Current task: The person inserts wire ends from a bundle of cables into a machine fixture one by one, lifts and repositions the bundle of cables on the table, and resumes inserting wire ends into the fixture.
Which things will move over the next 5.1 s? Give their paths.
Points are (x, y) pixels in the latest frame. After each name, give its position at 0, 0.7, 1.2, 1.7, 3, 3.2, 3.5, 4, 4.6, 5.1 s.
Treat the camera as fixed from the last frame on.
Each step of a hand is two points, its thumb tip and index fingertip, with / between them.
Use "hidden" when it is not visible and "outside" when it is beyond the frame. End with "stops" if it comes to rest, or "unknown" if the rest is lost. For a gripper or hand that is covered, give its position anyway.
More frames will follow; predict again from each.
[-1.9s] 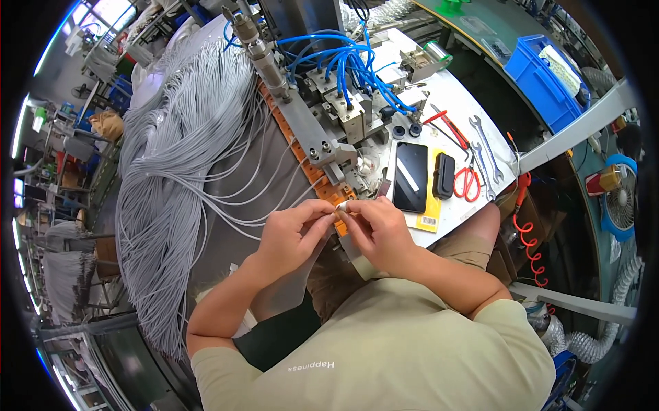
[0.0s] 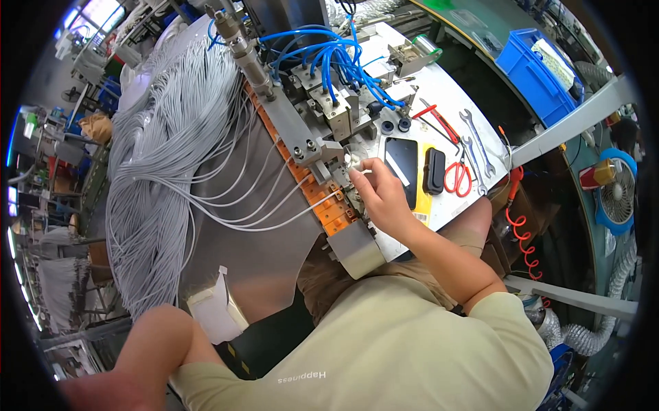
bundle of grey cables with connectors: (194, 101) (194, 101) (194, 101) (187, 125) (188, 96) (187, 97) (185, 98) (183, 88) (149, 61) (179, 107)
single grey cable: (257, 230) (246, 213) stops
right hand: (352, 177)/(358, 177) (320, 274)/(320, 270) (327, 268)/(328, 268) (330, 266)/(331, 269) (334, 268)/(331, 268) (335, 269)/(336, 271) (336, 271)/(336, 272) (337, 276)/(330, 268) (333, 269)/(333, 268) (336, 267)/(335, 268)

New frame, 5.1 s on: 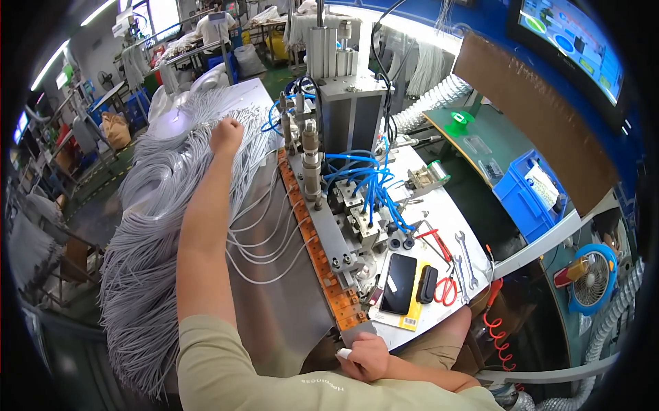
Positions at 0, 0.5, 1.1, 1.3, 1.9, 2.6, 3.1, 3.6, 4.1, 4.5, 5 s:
bundle of grey cables with connectors: (232, 149) (232, 149) (232, 149) (232, 149) (232, 149) (232, 149) (232, 149) (232, 149) (232, 149) (219, 162) (225, 149)
single grey cable with metal connector: hidden (256, 280) (249, 263) (250, 261) (252, 260) (261, 260) (257, 260) (252, 269) (262, 244) hidden hidden
left hand: (233, 128)/(236, 130) (313, 341)/(319, 339) (307, 305)/(317, 276) (307, 304)/(312, 273) (304, 304)/(308, 271) (304, 310)/(307, 279) (302, 310)/(307, 282) (254, 212)/(254, 188) (241, 216)/(253, 202) (253, 206)/(251, 172) (255, 146)/(256, 124)
right hand: (340, 355)/(341, 355) (303, 337)/(301, 314) (280, 330)/(275, 318) (280, 328)/(275, 319) (278, 326)/(275, 320) (306, 300)/(321, 283) (306, 298)/(321, 283) (272, 320)/(271, 307) (285, 310)/(288, 291) (276, 319)/(280, 296) (330, 359)/(325, 350)

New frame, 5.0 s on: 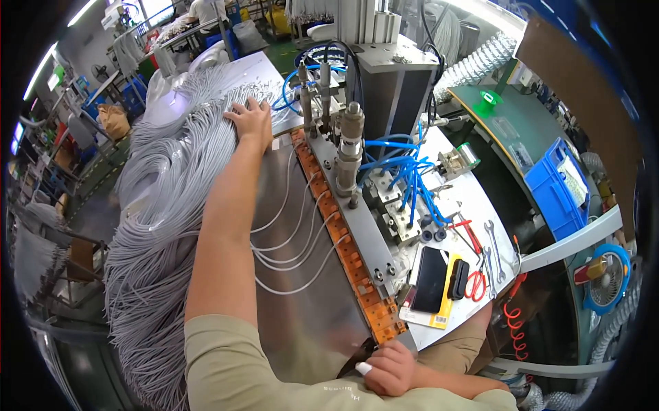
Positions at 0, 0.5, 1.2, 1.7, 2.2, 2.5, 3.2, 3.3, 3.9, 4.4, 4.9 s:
large bundle of grey cables with stripped ends: (152, 175) (152, 175) (150, 184) (94, 186) hidden hidden hidden hidden hidden hidden hidden
bundle of grey cables with connectors: (224, 134) (202, 151) (214, 161) stops
left hand: (258, 128)/(259, 102) (256, 122)/(251, 107) (170, 172)/(160, 180) (92, 167)/(96, 172) unknown
right hand: (363, 370)/(359, 363) (371, 367)/(365, 364) (369, 367)/(369, 368) (370, 366)/(366, 366) (376, 384)/(372, 381) (375, 370)/(370, 363) (391, 404)/(379, 394) outside unknown

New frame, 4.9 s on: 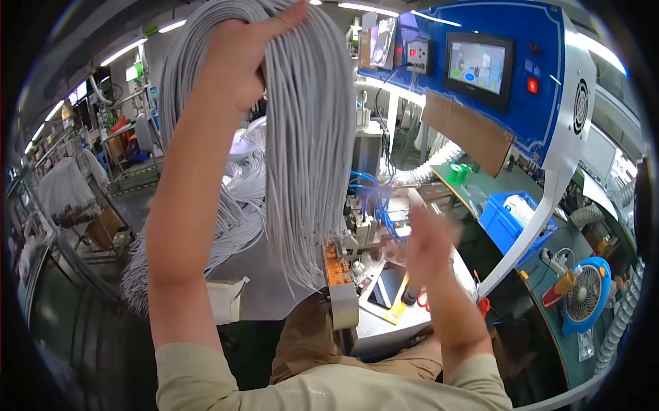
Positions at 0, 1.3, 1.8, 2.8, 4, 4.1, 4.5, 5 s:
large bundle of grey cables with stripped ends: (283, 51) (244, 205) (245, 208) (267, 220) stops
small bunch of grey cables: hidden hidden hidden hidden (290, 271) (305, 295) (337, 292) (324, 264)
left hand: (300, 2)/(303, 9) (259, 212)/(256, 210) (238, 198)/(239, 196) (240, 243)/(242, 221) (294, 266)/(290, 260) (305, 289)/(303, 285) (329, 292)/(341, 285) (332, 271)/(334, 274)
right hand: (379, 243)/(389, 210) (355, 350)/(349, 356) (263, 290)/(263, 269) (373, 356)/(367, 343) (397, 382)/(336, 357) (406, 379)/(344, 357) (401, 375)/(342, 360) (347, 288)/(351, 279)

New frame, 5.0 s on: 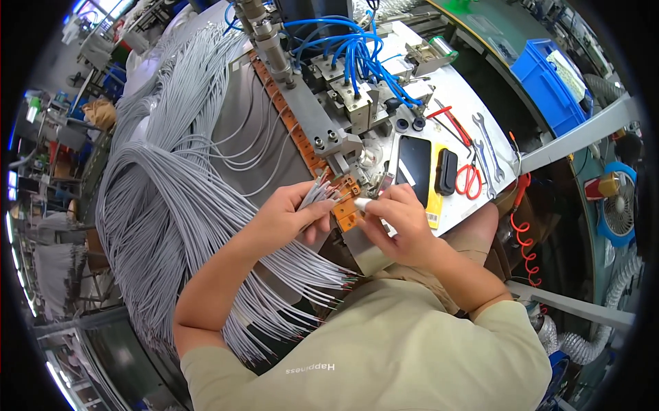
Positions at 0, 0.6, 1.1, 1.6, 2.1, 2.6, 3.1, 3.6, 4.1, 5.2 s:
small bunch of grey cables: (314, 198) (317, 203) (313, 209) (317, 217) (317, 209) (319, 205) (320, 216) (315, 207) (329, 221) (321, 202)
single grey cable: hidden (332, 199) (332, 205) (341, 190) (342, 191) (324, 188) (301, 184) stops
single grey cable: hidden hidden hidden hidden hidden hidden (342, 213) (340, 192) (341, 189) hidden
left hand: (330, 207)/(335, 204) (334, 218)/(331, 206) (331, 220)/(332, 212) (324, 229)/(332, 218) (328, 212)/(333, 198) (330, 214)/(331, 203) (330, 222)/(332, 211) (326, 211)/(327, 194) (323, 229)/(335, 207) (325, 211)/(329, 203)
right hand: (364, 224)/(365, 213) (347, 212)/(348, 205) (347, 218)/(351, 207) (361, 177)/(370, 179) (358, 179)/(366, 185) (347, 206)/(348, 199) (343, 219)/(347, 213) (358, 185)/(364, 180) (359, 180)/(366, 186) (349, 208)/(348, 203)

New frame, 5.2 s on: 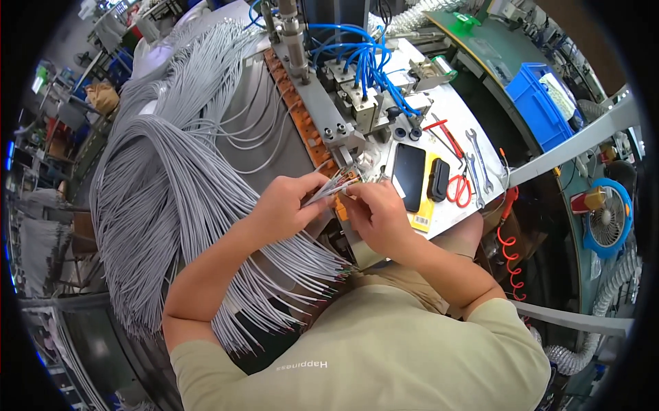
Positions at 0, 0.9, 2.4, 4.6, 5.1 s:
small bunch of grey cables: (322, 191) (323, 200) (326, 196) (350, 203) (331, 204)
single grey cable: (338, 188) (334, 207) (305, 186) stops
single grey cable: hidden hidden (338, 201) (323, 179) (323, 179)
left hand: (326, 200)/(330, 193) (327, 206)/(329, 199) (331, 203)/(332, 194) (341, 219)/(341, 204) (334, 224)/(331, 211)

